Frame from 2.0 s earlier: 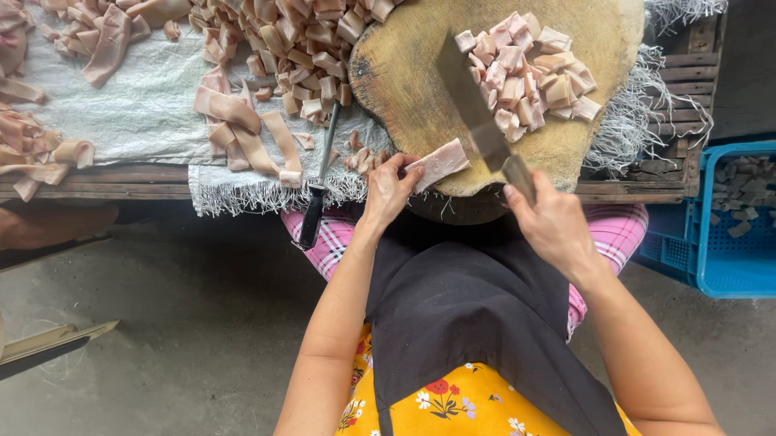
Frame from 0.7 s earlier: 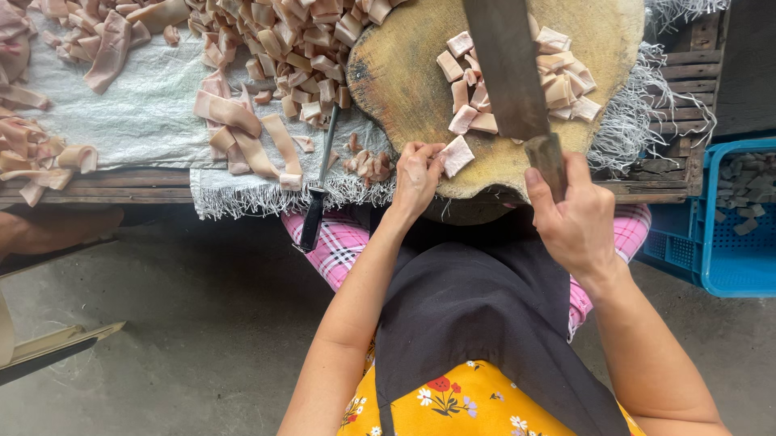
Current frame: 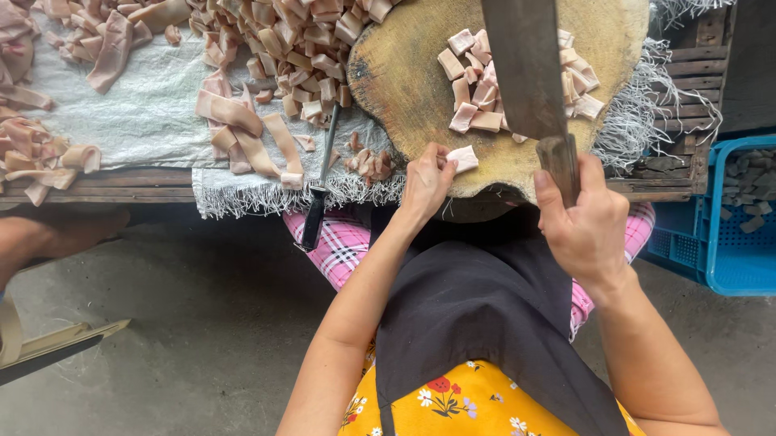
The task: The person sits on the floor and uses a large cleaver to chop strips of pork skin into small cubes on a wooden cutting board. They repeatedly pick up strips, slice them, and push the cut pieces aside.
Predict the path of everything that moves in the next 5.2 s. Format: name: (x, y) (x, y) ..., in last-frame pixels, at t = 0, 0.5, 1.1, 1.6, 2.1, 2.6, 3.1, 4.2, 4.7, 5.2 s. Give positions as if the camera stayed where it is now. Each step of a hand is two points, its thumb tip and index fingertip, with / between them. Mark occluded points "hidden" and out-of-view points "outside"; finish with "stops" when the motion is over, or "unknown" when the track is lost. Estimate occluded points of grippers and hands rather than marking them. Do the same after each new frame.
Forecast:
large cleaver: (533, 85) (475, 102) (471, 141) (491, 116) (517, 77) (522, 82) (498, 86) (469, 110) (457, 148) (486, 120)
narrow pale pork skin strip: (284, 143) (284, 143) (271, 139) (404, 121) (444, 156) (449, 158) (455, 154) (438, 159) hidden hidden
left hand: (454, 161)/(447, 154) (450, 161)/(447, 151) (291, 160)/(270, 148) (381, 138)/(389, 137) (416, 169)/(409, 160) (424, 167)/(420, 162) (433, 165)/(429, 159) (406, 161)/(399, 147) (305, 171)/(287, 165) (275, 135)/(238, 108)
right hand: (538, 176)/(554, 165) (505, 174)/(518, 163) (503, 205)/(518, 194) (516, 184)/(532, 179) (520, 181)/(543, 163) (529, 179)/(548, 169) (518, 178)/(536, 163) (495, 194)/(509, 184) (497, 211)/(512, 195) (506, 189)/(528, 184)

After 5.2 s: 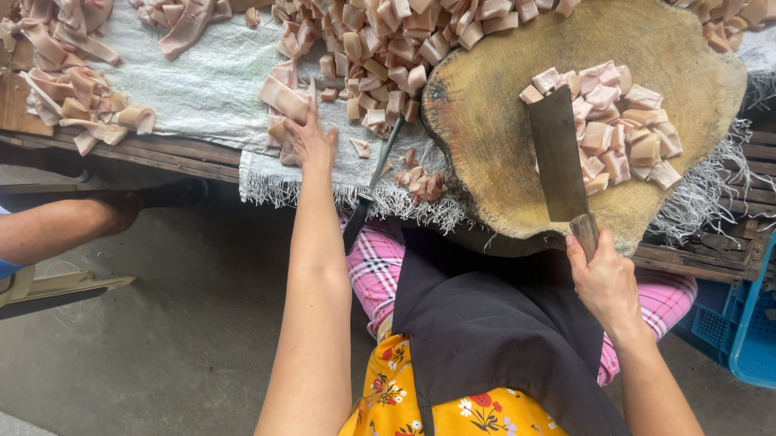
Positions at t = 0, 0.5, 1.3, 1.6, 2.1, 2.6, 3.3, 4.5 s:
large cleaver: (561, 166) (566, 159) (544, 157) (586, 133) (572, 141) (550, 158) (577, 141) (581, 177)
curved pink pork skin strip: (287, 103) (343, 122) (518, 190) (511, 189) (511, 191) (510, 193) (504, 188) hidden
wide pale pork skin strip: hidden (299, 93) (299, 93) (299, 93) (299, 93) (299, 93) (299, 93) (271, 88)
left hand: (335, 133)/(306, 100) (338, 126)/(338, 123) (486, 196)/(482, 189) (487, 193)/(483, 187) (495, 193)/(492, 186) (499, 189)/(500, 180) (499, 188)/(496, 177) (278, 87)/(276, 83)
right hand: (569, 239)/(591, 238) (572, 232)/(594, 239) (561, 242)/(579, 234) (594, 238)/(611, 225) (583, 238)/(601, 225) (571, 245)/(587, 233) (582, 235)/(590, 224) (592, 255)/(601, 263)

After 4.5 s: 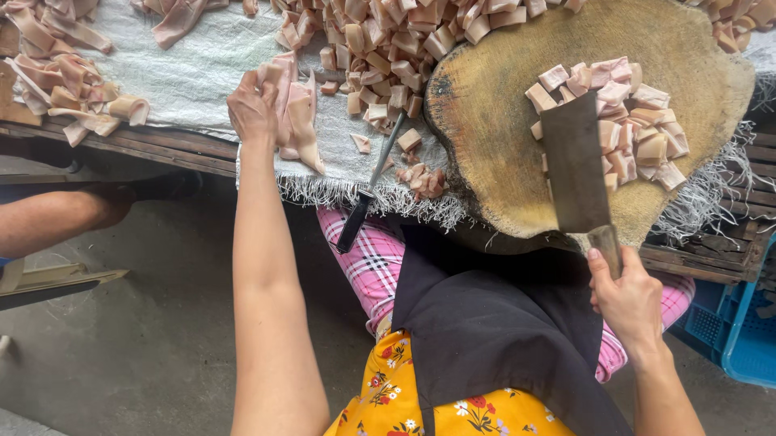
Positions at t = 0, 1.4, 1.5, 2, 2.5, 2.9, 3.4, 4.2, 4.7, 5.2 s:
large cleaver: (577, 173) (607, 133) (593, 129) (611, 136) (577, 133) (519, 159) (615, 135) (576, 156) (572, 163) (551, 141)
wide pale pork skin strip: (262, 82) (518, 191) (519, 192) (518, 192) (522, 188) (514, 192) hidden hidden hidden hidden
tapered pork skin strip: (303, 131) (303, 131) (303, 131) (303, 131) (303, 131) (303, 131) (303, 131) (288, 122) (514, 187) (510, 195)
left hand: (269, 81)/(267, 77) (486, 186)/(480, 177) (486, 186)/(479, 178) (490, 185)/(483, 176) (494, 178)/(488, 164) (498, 190)/(495, 173) (532, 160)/(521, 119) (297, 136)/(277, 127) (487, 180)/(480, 181) (464, 196)/(457, 189)
right hand: (588, 251)/(596, 258) (600, 234)/(619, 224) (573, 232)/(596, 221) (588, 234)/(607, 221) (581, 237)/(600, 222) (540, 232)/(560, 227) (601, 232)/(606, 228) (581, 238)/(594, 239) (577, 240)/(586, 243) (564, 238)/(583, 224)

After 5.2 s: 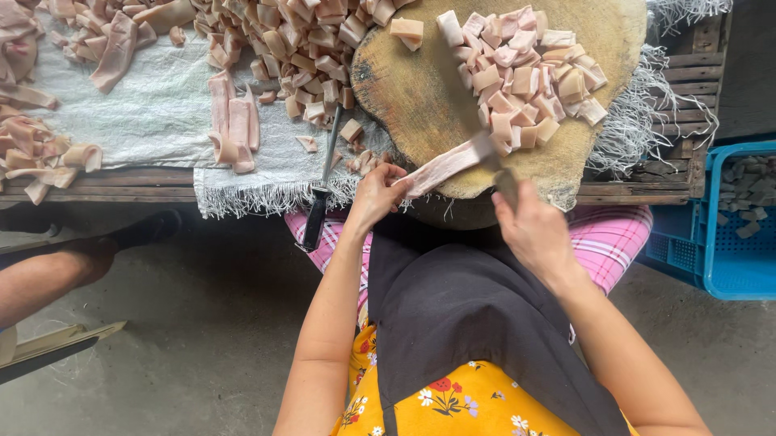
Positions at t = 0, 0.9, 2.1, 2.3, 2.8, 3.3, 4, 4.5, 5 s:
large cleaver: (468, 109) (516, 90) (461, 101) (448, 135) (626, 82) (532, 44) outside outside outside
heap of pork skin cubes: (527, 78) (527, 78) (527, 78) (527, 78) (516, 81) (471, 25) outside outside outside
left hand: (409, 180)/(404, 175) (425, 168)/(419, 166) (430, 162)/(423, 150) (430, 167)/(426, 152) (507, 187)/(483, 138) (509, 94)/(503, 46) outside (488, 29)/outside outside
right hand: (501, 198)/(517, 182) (524, 188)/(543, 174) (485, 206)/(506, 192) (481, 206)/(500, 196) (599, 166)/(621, 163) (521, 132)/(542, 130) (452, 68)/(467, 60) (515, 86)/(532, 79) (509, 93)/(524, 92)

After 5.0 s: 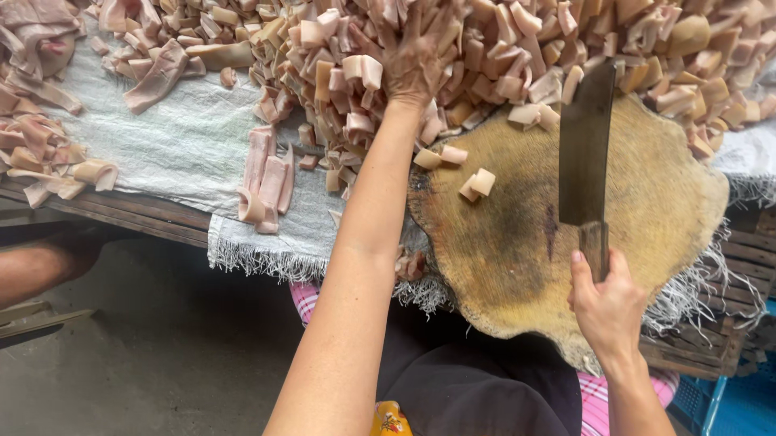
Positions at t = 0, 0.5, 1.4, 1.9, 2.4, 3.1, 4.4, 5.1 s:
large cleaver: (586, 157) (578, 162) (534, 168) (553, 189) (557, 183) (556, 185) (535, 187) (574, 254)
heap of pork skin cubes: (394, 61) (393, 45) (353, 105) stops
long ridged pink pork skin strip: (158, 75) (158, 75) (158, 75) (133, 95) (221, 116) (286, 175) (341, 197) (323, 223)
long tan pork skin strip: (221, 55) (221, 55) hidden hidden hidden (234, 67) (302, 180) (501, 253)
left hand: (439, 36)/outside (399, 7)/outside (266, 53)/(247, 30) (198, 75)/(183, 74) (230, 139)/(233, 135) (242, 81)/(226, 73) (321, 198)/(309, 178) (462, 253)/(457, 226)
right hand: (576, 253)/(589, 251) (568, 252)/(586, 245) (527, 250)/(551, 245) (531, 264)/(553, 273) (535, 257)/(556, 268) (531, 258)/(555, 267) (533, 268)/(554, 264) (568, 332)/(583, 326)

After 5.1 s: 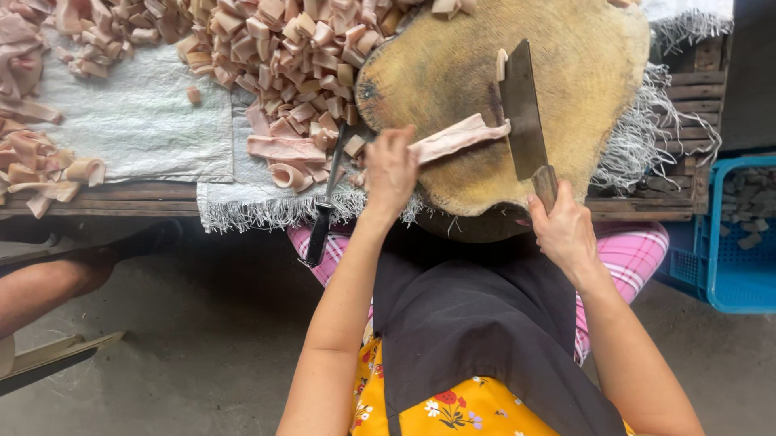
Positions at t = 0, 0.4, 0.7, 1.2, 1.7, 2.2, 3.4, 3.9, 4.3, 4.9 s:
large cleaver: (525, 124) (550, 81) (464, 120) (543, 104) (516, 121) (490, 139) (465, 135) (449, 170) (541, 132) (536, 127)
long tan pork skin strip: (456, 137) (453, 140) (452, 146) (465, 166) (445, 178) (455, 176) (458, 183) hidden hidden hidden
curled pork skin strip: (289, 176) (289, 176) (289, 176) (289, 176) (289, 176) (289, 176) (289, 176) (285, 172) (322, 113) (467, 191)
left hand: (426, 154)/(416, 129) (427, 155)/(416, 147) (419, 159)/(412, 150) (435, 181)/(434, 174) (418, 179)/(419, 173) (438, 177)/(435, 174) (454, 181)/(449, 171) (292, 181)/(273, 177) (340, 146)/(333, 133) (464, 183)/(456, 168)
right hand: (533, 197)/(548, 193) (547, 169)/(564, 162) (488, 184)/(508, 170) (547, 192)/(565, 184) (535, 197)/(550, 194) (517, 210)/(535, 202) (493, 206)/(506, 198) (487, 236)/(499, 224) (545, 205)/(558, 205) (538, 201)/(554, 199)

